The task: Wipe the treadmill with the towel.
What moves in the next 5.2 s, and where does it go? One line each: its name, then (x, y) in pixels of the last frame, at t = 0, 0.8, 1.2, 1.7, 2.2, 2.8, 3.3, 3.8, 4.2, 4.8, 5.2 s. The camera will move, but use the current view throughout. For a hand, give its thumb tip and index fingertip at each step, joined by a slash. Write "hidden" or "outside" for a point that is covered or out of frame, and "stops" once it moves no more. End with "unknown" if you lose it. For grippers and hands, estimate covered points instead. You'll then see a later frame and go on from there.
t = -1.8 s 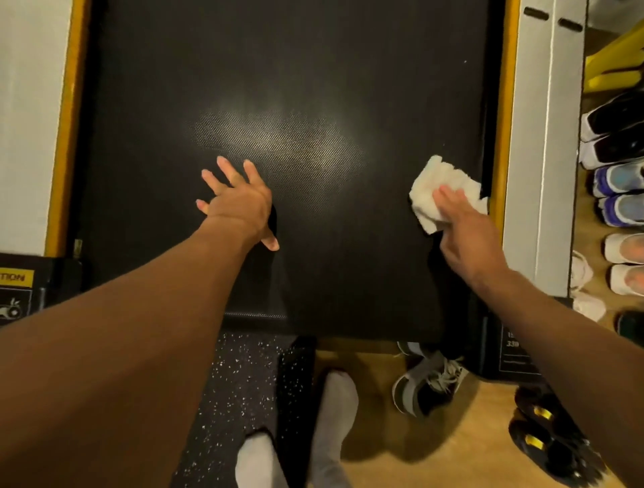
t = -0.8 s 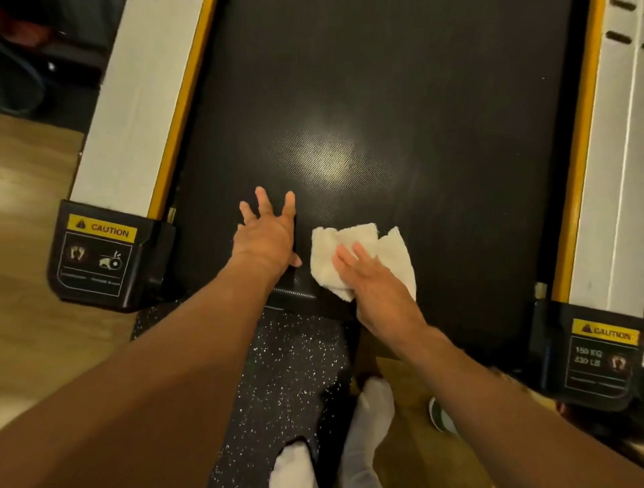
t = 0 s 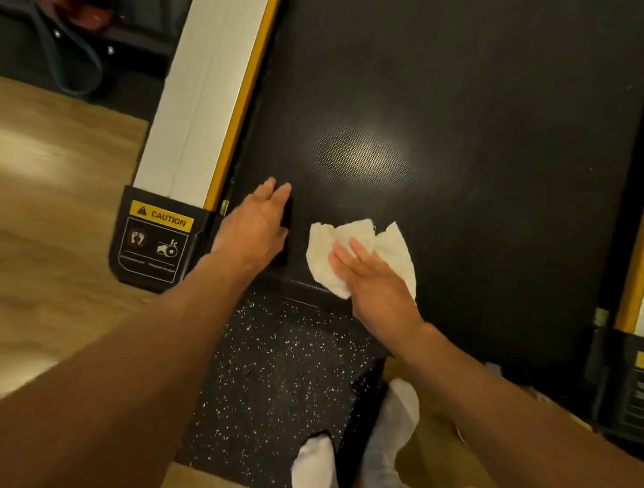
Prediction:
white towel: (360, 258) (276, 247) (261, 256) (276, 266) (317, 295) (438, 285) (497, 324) (571, 312) (594, 324) (530, 327) (273, 300)
left hand: (283, 227)/(285, 174) (193, 251)/(199, 173) (188, 246)/(196, 173) (191, 249)/(196, 173) (278, 272)/(292, 211) (401, 278)/(414, 239) (416, 287)/(430, 236) (419, 291)/(429, 237) (415, 292)/(430, 239) (326, 301)/(332, 248) (259, 311)/(259, 284)
right hand: (358, 291)/(329, 248) (280, 271)/(239, 234) (255, 287)/(222, 250) (280, 286)/(254, 263) (332, 313)/(319, 285) (450, 310)/(439, 296) (514, 320)/(498, 304) (566, 319)/(586, 303) (597, 326)/(621, 312) (515, 334)/(535, 325) (269, 309)/(265, 300)

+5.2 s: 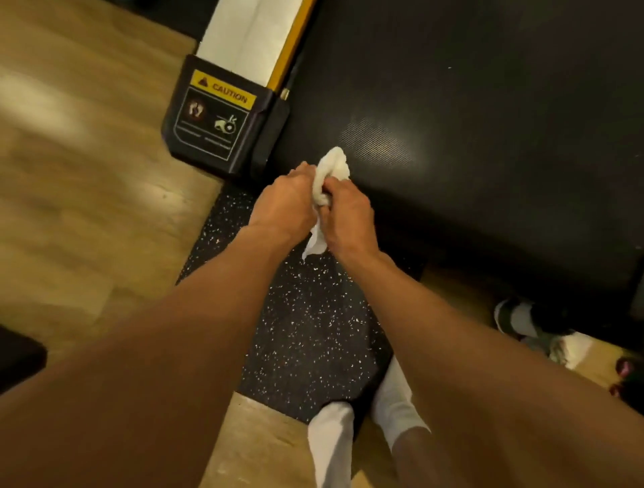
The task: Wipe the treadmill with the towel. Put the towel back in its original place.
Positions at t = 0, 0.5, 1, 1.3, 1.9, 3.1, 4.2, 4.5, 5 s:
white towel: (326, 191) (367, 256) (409, 219) (420, 219) (564, 295) hidden hidden hidden hidden
left hand: (314, 195)/(316, 171) (316, 256)/(313, 222) (396, 256)/(391, 246) (436, 259)/(420, 255) (514, 305)/(503, 277) unknown
right hand: (322, 200)/(317, 192) (365, 244)/(358, 239) (408, 245)/(397, 238) (416, 243)/(410, 238) (576, 304)/(543, 298) unknown

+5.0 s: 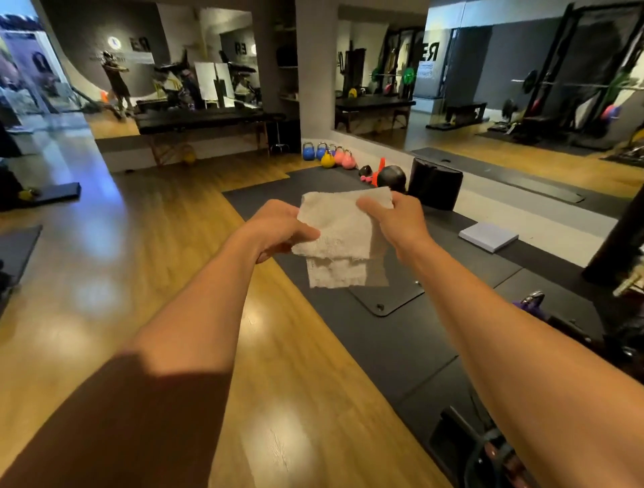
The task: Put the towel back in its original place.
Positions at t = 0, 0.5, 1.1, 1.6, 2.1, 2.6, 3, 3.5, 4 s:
white towel: (342, 236) (336, 150) (365, 119) (376, 110) (401, 102) (418, 99) (431, 104) (438, 130) (436, 163)
left hand: (316, 235)/(319, 226) (314, 144)/(324, 137) (348, 117)/(353, 111) (369, 107)/(373, 100) (395, 100)/(397, 96) (412, 98)/(414, 94) (426, 104)/(427, 101) (431, 130)/(433, 129) (430, 163)/(431, 162)
right hand: (359, 197)/(362, 199) (352, 146)/(350, 137) (383, 111)/(374, 112) (383, 109)/(384, 103) (407, 101)/(409, 101) (424, 96)/(427, 97) (436, 104)/(437, 105) (442, 129)/(442, 129) (439, 164)/(440, 164)

